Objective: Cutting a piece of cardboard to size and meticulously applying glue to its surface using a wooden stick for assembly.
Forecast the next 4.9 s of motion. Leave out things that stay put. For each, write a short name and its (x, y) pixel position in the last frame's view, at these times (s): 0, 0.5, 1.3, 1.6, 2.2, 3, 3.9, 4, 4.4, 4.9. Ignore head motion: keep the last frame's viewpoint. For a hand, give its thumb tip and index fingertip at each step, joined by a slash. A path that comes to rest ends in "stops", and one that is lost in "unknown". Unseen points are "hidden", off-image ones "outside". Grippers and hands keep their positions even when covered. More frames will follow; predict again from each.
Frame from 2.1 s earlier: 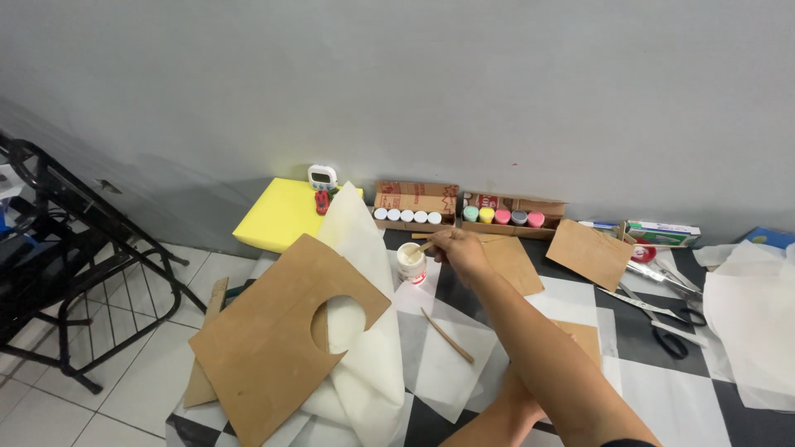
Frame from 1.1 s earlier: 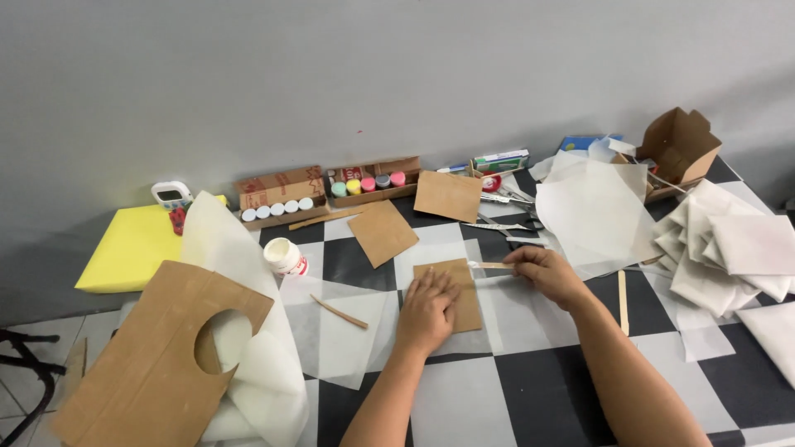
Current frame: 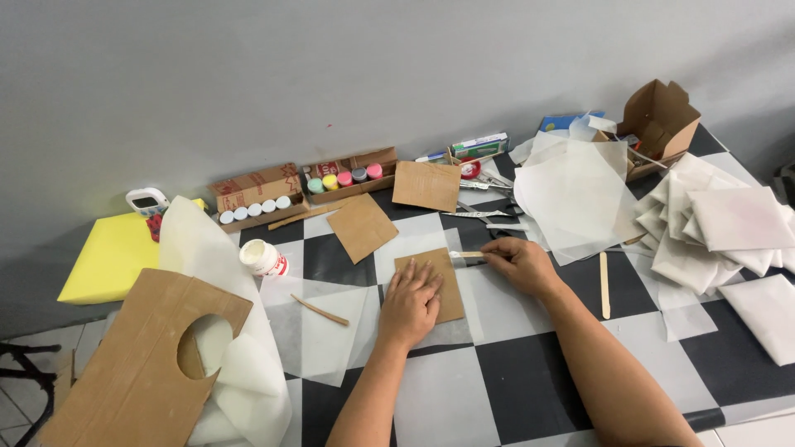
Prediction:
wooden craft stick: (472, 255) (470, 260) (469, 265) (463, 252) (471, 280) (473, 295) (463, 262) (462, 253) (470, 284) (471, 297)
right hand: (486, 256)/(482, 251) (483, 260)/(481, 256) (480, 265)/(477, 260) (475, 256)/(471, 252) (479, 274)/(476, 274) (481, 290)/(477, 289) (472, 261)/(470, 258) (473, 256)/(469, 252) (479, 281)/(474, 280) (480, 293)/(474, 290)

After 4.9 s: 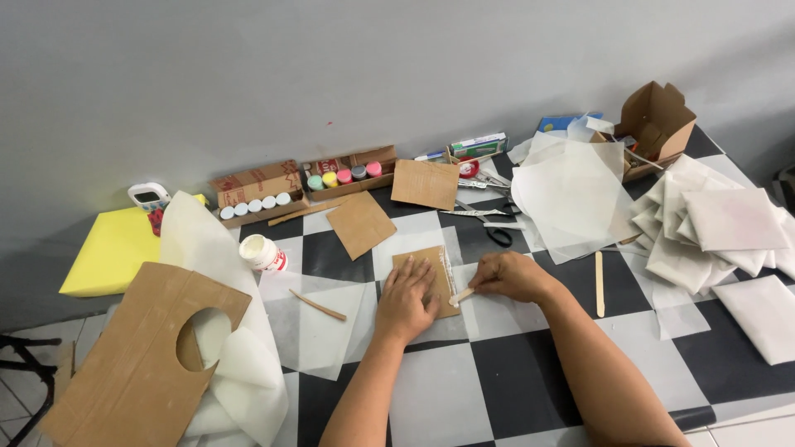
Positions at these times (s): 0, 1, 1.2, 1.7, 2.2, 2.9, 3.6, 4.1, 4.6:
wooden craft stick: (467, 293) (468, 297) (467, 281) (460, 251) (457, 258) (452, 257) (466, 294) (469, 297) (459, 257)
right hand: (477, 290)/(471, 287) (480, 295)/(474, 291) (476, 279)/(471, 276) (471, 257)/(465, 253) (471, 261)/(465, 258) (464, 262)/(460, 260) (477, 290)/(470, 288) (477, 294)/(471, 292) (472, 264)/(468, 260)

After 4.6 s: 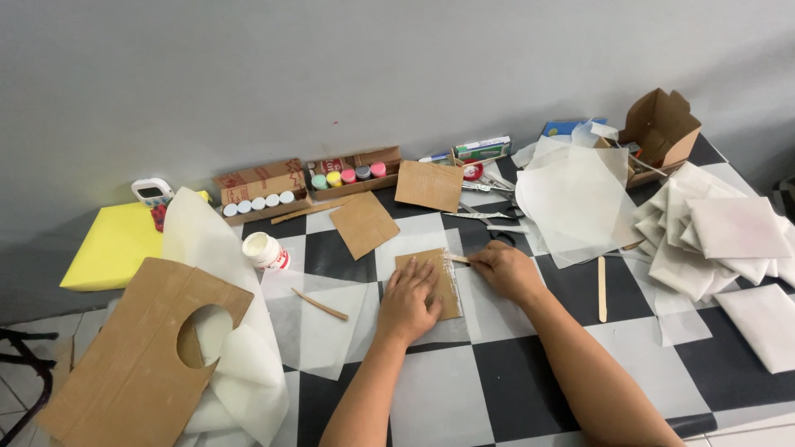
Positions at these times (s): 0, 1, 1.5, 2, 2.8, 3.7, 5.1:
wooden craft stick: (462, 260) (466, 235) (490, 255) (448, 242) (496, 226) (481, 290) (461, 253)
white glue jar with red label: (266, 252) (266, 252) (299, 246) (422, 232) (368, 198) (382, 192) (382, 192)
left hand: (439, 298)/(436, 273) (312, 256)/(250, 262) (312, 254)/(279, 240) (420, 244)/(412, 215) (388, 204)/(356, 196) (433, 304)/(435, 291) (430, 304)/(435, 289)
right hand: (475, 266)/(471, 262) (483, 249)/(477, 240) (519, 245)/(511, 242) (464, 237)/(458, 245) (516, 244)/(510, 233) (499, 293)/(494, 292) (476, 253)/(473, 251)

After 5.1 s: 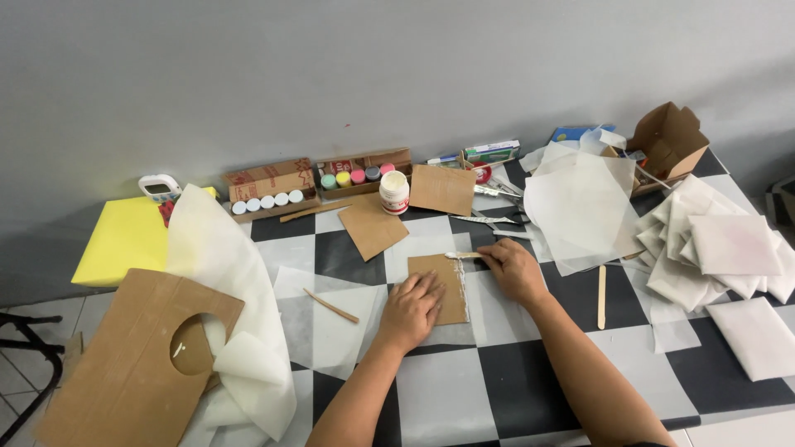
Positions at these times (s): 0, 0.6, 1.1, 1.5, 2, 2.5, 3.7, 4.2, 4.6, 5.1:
wooden craft stick: (470, 255) (435, 253) (428, 257) (473, 257) (426, 256) (471, 254) (479, 254) (467, 256) (446, 250) (473, 240)
right hand: (485, 255)/(482, 253) (454, 253)/(447, 246) (440, 257)/(438, 253) (485, 259)/(483, 256) (436, 253)/(435, 251) (484, 255)/(483, 251) (493, 254)/(489, 250) (479, 256)/(478, 252) (455, 245)/(456, 245) (480, 238)/(477, 237)

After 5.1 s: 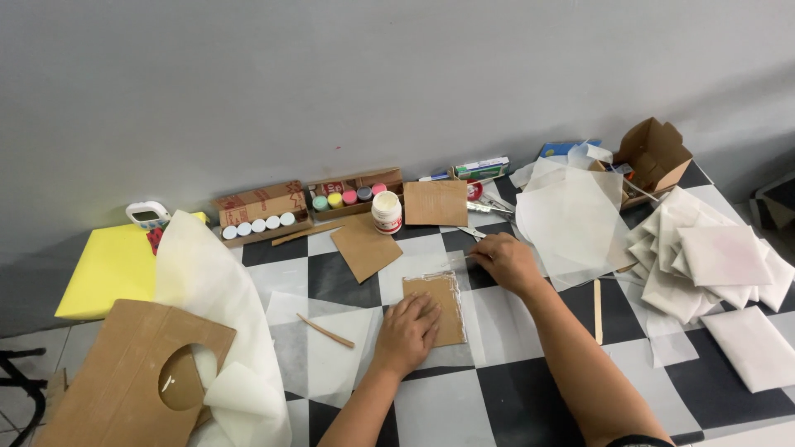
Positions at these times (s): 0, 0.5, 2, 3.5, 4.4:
wooden craft stick: (467, 257) (424, 271) (449, 274) (413, 211) (444, 317)
left hand: (438, 323)/(441, 309) (437, 323)/(440, 310) (439, 323)/(440, 310) (435, 327)/(438, 309) (412, 307)/(432, 296)
right hand: (474, 255)/(471, 254) (434, 266)/(433, 265) (462, 274)/(459, 269) (428, 205)/(426, 201) (469, 319)/(461, 313)

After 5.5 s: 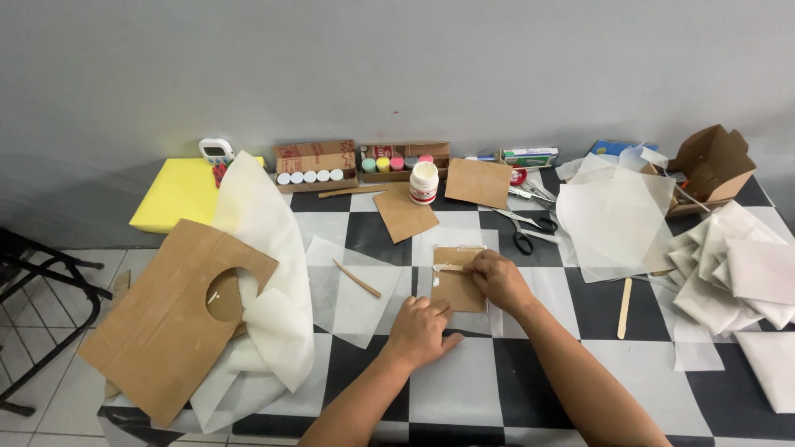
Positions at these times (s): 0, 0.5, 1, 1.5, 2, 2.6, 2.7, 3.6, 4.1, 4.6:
wooden craft stick: (453, 267) (457, 287) (452, 261) (452, 271) (455, 251) (454, 262) (453, 251) (455, 288) (455, 287) (450, 299)
left hand: (462, 333)/(451, 313) (461, 332)/(449, 314) (459, 331)/(448, 314) (459, 330)/(449, 312) (457, 329)/(449, 310) (458, 327)/(446, 317) (457, 326)/(447, 315) (438, 272)/(437, 282) (455, 266)/(454, 261) (457, 271)/(452, 261)
right hand: (475, 273)/(468, 271) (479, 285)/(470, 286) (477, 263)/(464, 264) (476, 270)/(463, 273) (472, 256)/(464, 257) (466, 265)/(463, 262) (470, 256)/(459, 252) (476, 293)/(468, 290) (476, 295)/(471, 292) (474, 298)/(469, 302)

